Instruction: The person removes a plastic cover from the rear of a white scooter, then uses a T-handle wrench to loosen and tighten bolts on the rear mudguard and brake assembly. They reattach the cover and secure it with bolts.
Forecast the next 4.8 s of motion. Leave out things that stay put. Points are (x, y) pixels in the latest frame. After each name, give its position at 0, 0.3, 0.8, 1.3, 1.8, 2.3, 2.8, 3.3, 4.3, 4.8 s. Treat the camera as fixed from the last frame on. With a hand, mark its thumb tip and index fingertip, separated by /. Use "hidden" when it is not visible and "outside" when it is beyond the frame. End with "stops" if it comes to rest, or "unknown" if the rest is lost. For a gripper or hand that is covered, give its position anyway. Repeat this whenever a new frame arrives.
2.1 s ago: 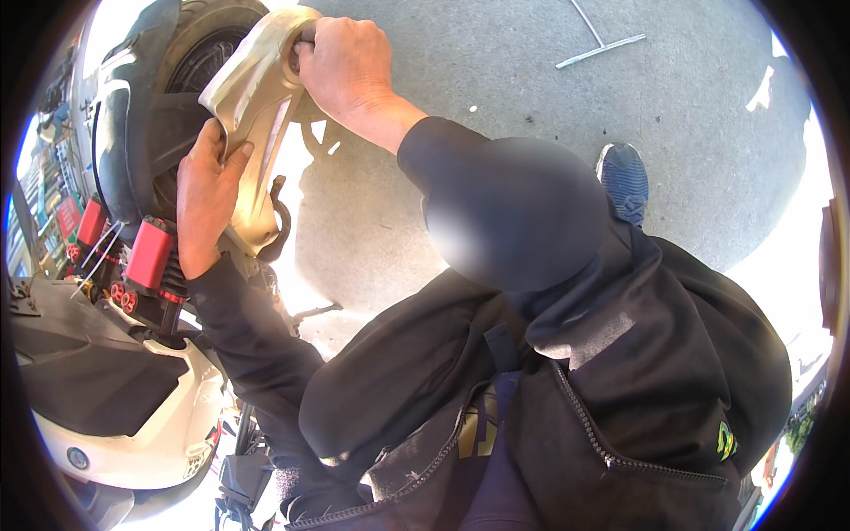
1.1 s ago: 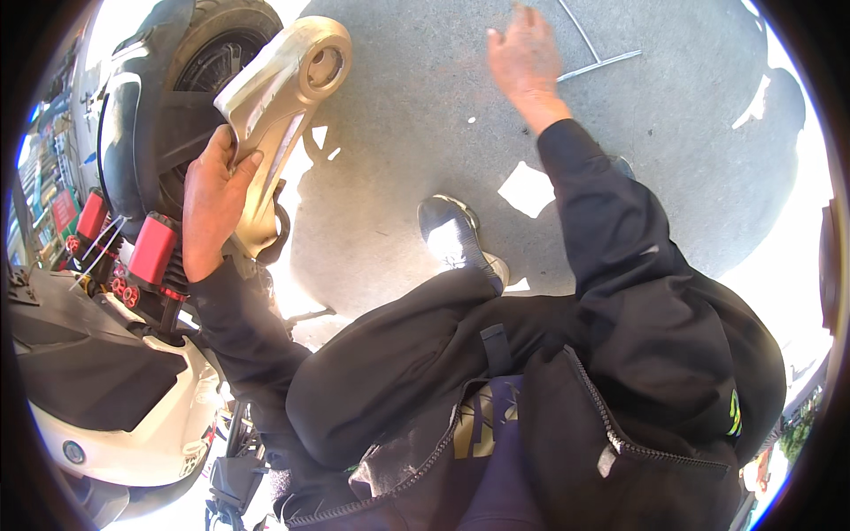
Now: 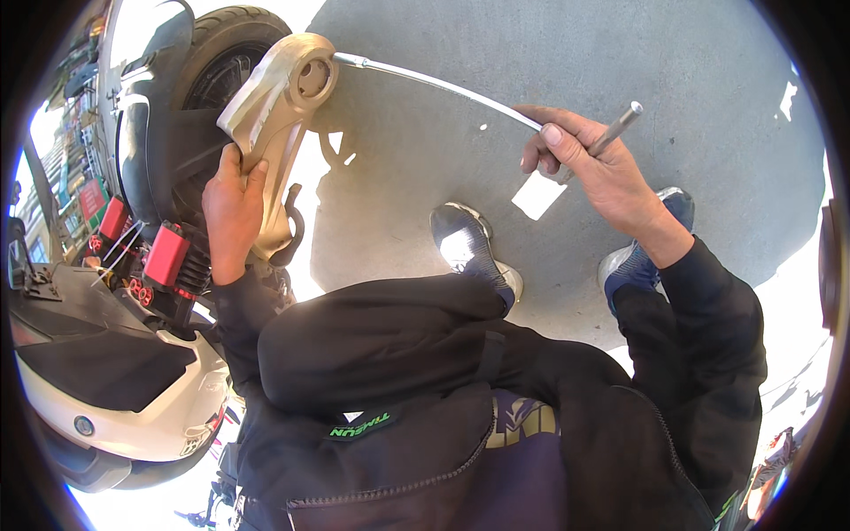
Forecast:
gold plastic swingarm cover: (272, 126) (265, 127) (275, 134) (262, 158) (257, 194) (255, 181) (259, 175) (279, 170) (262, 174) (255, 174)
silver T-handle wrench: (465, 92) (472, 122) (399, 110) (372, 120) (371, 122) (355, 126) (363, 124) (375, 128) (353, 133) (317, 161)
left hand: (258, 163)/(244, 156) (251, 163)/(239, 158) (268, 170)/(255, 166) (275, 199)/(273, 195) (277, 197)/(274, 194) (273, 208)/(257, 190) (279, 211)/(273, 196) (296, 197)/(291, 190) (281, 201)/(267, 180) (273, 201)/(269, 193)
right hand: (544, 126)/(508, 116) (519, 145)/(487, 129) (491, 144)/(476, 125) (474, 135)/(471, 128) (484, 123)/(481, 118) (478, 125)/(475, 122) (483, 123)/(479, 120) (480, 127)/(477, 126) (467, 132)/(465, 127) (444, 155)/(448, 148)

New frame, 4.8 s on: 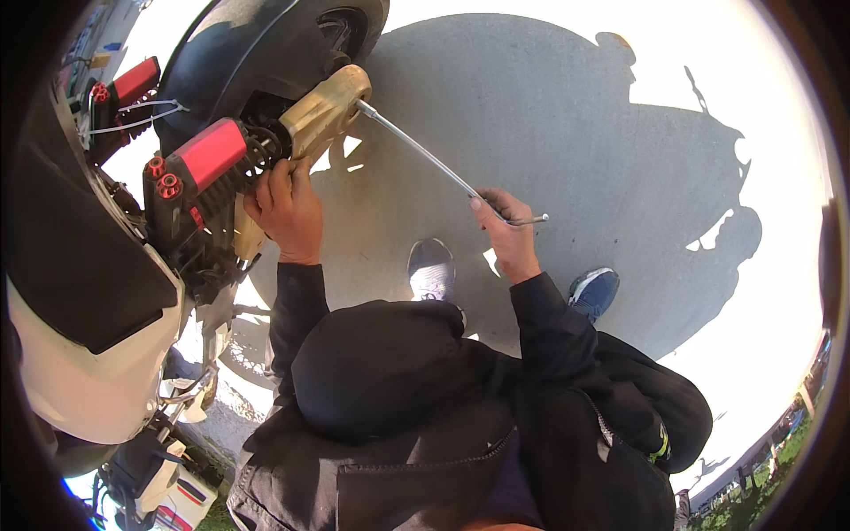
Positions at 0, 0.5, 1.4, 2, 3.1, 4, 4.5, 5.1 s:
silver T-handle wrench: (433, 159) (418, 171) (408, 170) (407, 174) (407, 171) (416, 163) (429, 159) (504, 186)
left hand: (301, 168)/(304, 158) (365, 121)/(370, 111) (365, 118)/(360, 110) (362, 108)/(374, 124) (375, 118)/(372, 125) (317, 162)/(300, 159) (311, 147)/(295, 159) (302, 141)/(282, 155)
right hand: (473, 200)/(472, 196) (467, 201)/(454, 208) (464, 200)/(454, 202) (490, 221)/(505, 193) (463, 220)/(458, 198) (463, 208)/(459, 193) (481, 202)/(475, 186) (553, 192)/(550, 180)

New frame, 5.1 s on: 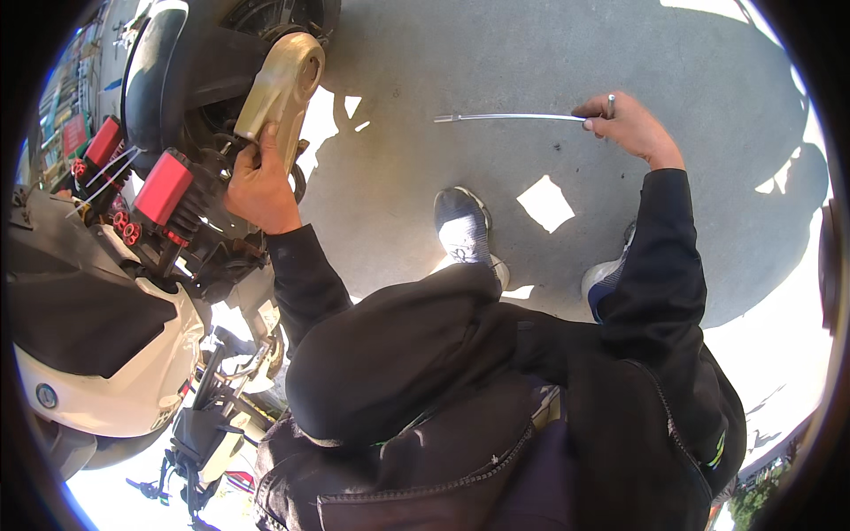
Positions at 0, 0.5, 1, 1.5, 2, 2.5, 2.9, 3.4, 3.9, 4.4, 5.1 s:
gold plastic swingarm cover: (276, 113) (282, 105) (271, 132) (277, 132) (284, 129) (286, 130) (285, 125) (280, 114) (283, 100) stops
left hand: (272, 124)/(261, 141) (278, 124)/(265, 141) (319, 205)/(313, 201) (291, 238)/(286, 233) (277, 217)/(282, 198) (265, 230)/(268, 205) (264, 225)/(275, 195) (288, 238)/(267, 234) (266, 185)/(205, 196) (265, 185)/(206, 200) (264, 167)/(195, 177)
right hand: (586, 117)/(582, 103) (289, 119)/(322, 112) (277, 95)/(281, 115) (272, 90)/(279, 112) (274, 78)/(284, 96) (290, 53)/(295, 84) (293, 57)/(294, 79) (261, 107)/(282, 107) (257, 113)/(293, 93) (596, 13)/(604, 7) (633, 208)/(642, 196)

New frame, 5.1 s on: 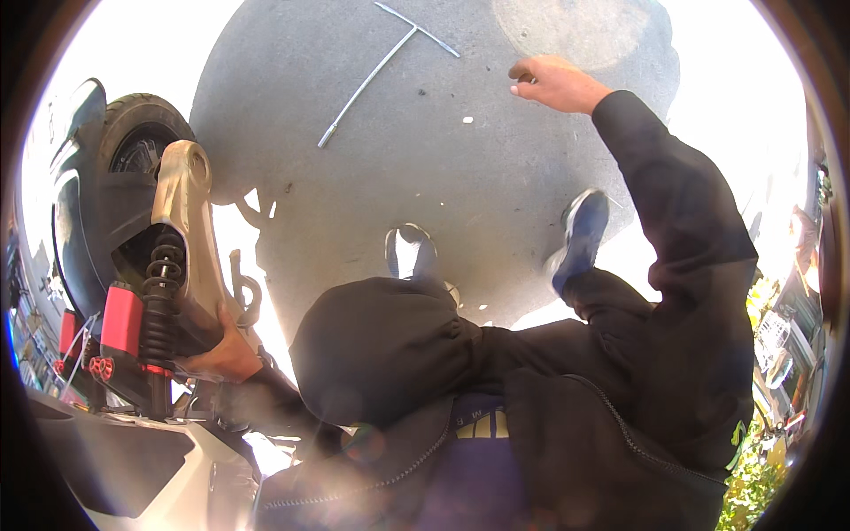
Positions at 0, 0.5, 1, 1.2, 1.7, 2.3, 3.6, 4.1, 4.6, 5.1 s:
gold plastic swingarm cover: (194, 232) (182, 259) (201, 289) (190, 280) (184, 288) (211, 314) (219, 327) (211, 337) (221, 328) (227, 325)
left hand: (215, 297)/(165, 341) (203, 300)/(157, 347) (210, 293)/(154, 340) (200, 298)/(153, 340) (205, 300)/(150, 338) (217, 295)/(163, 318) (222, 310)/(158, 326) (205, 307)/(157, 344) (209, 333)/(180, 346) (245, 359)/(237, 356)
right hand: (510, 82)/(509, 70) (416, 101)/(404, 88) (430, 74)/(423, 63) (439, 108)/(438, 104) (298, 292)/(291, 287) (233, 326)/(238, 326) (233, 331)/(234, 330) (242, 322)/(239, 320) (237, 308)/(228, 312) (250, 298)/(237, 301)

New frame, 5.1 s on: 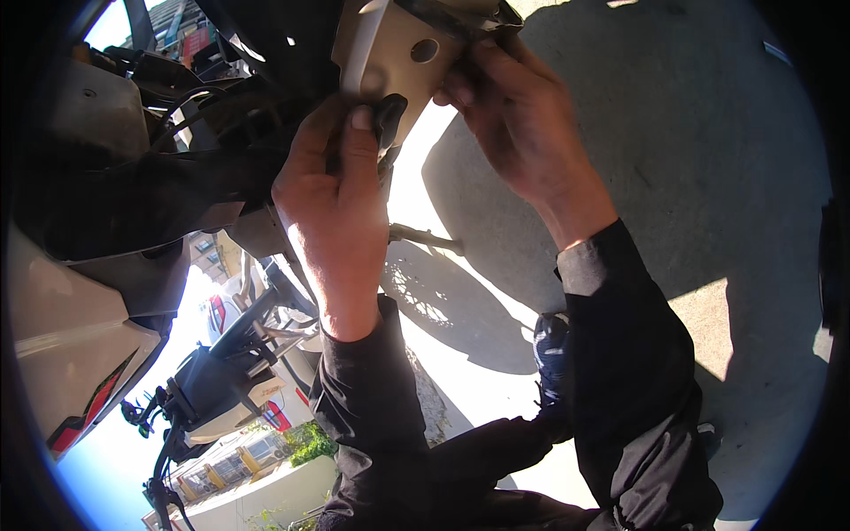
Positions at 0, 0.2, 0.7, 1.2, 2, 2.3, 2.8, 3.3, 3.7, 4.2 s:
gold plastic swingarm cover: (396, 33) (393, 41) outside outside outside outside (350, 7) outside outside outside
left hand: (361, 112)/(354, 95) (361, 129)/(354, 104) (357, 110)/(335, 71) (353, 123)/(329, 87) (357, 103)/(324, 103) (350, 97)/(303, 82) (351, 108)/(320, 112) (339, 76)/(254, 38) (362, 26)/outside (354, 29)/outside
right hand: (485, 44)/(456, 27) (471, 42)/(450, 30) (455, 46)/(446, 36) (439, 37)/(428, 26) (421, 50)/(417, 40) (419, 38)/(411, 40) (417, 49)/(406, 55) (398, 39)/(397, 40) (432, 50)/(431, 43) (405, 79)/(373, 43)

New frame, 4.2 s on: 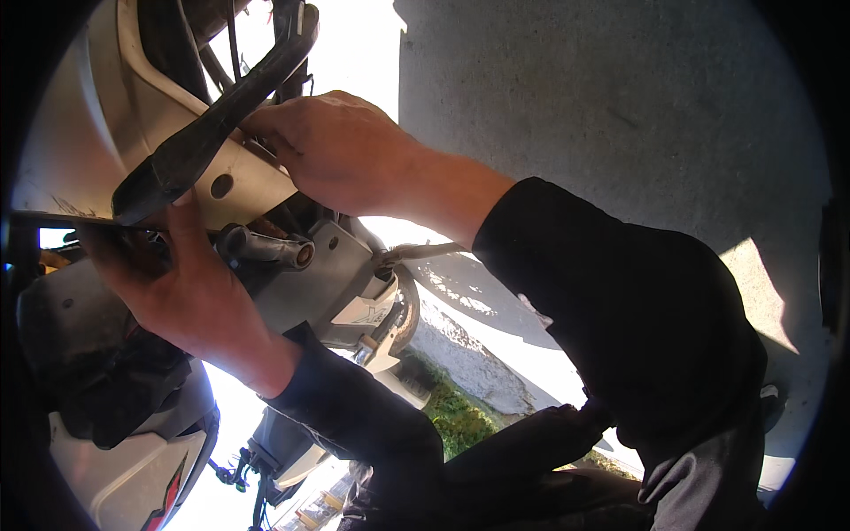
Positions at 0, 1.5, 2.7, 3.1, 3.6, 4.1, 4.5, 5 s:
gold plastic swingarm cover: (113, 119) (140, 128) (151, 147) (150, 160) (144, 27) (151, 6) (121, 73) outside
left hand: (182, 173)/(94, 206) (187, 176)/(112, 201) (167, 193)/(130, 214) (155, 197)/(137, 213) (216, 150)/(174, 174) (224, 132)/(188, 151) (223, 151)/(192, 161) (233, 125)/(192, 146)
right hand: (286, 146)/(244, 127) (288, 166)/(288, 141) (275, 170)/(267, 146) (259, 151)/(256, 148) (303, 162)/(269, 175) unknown

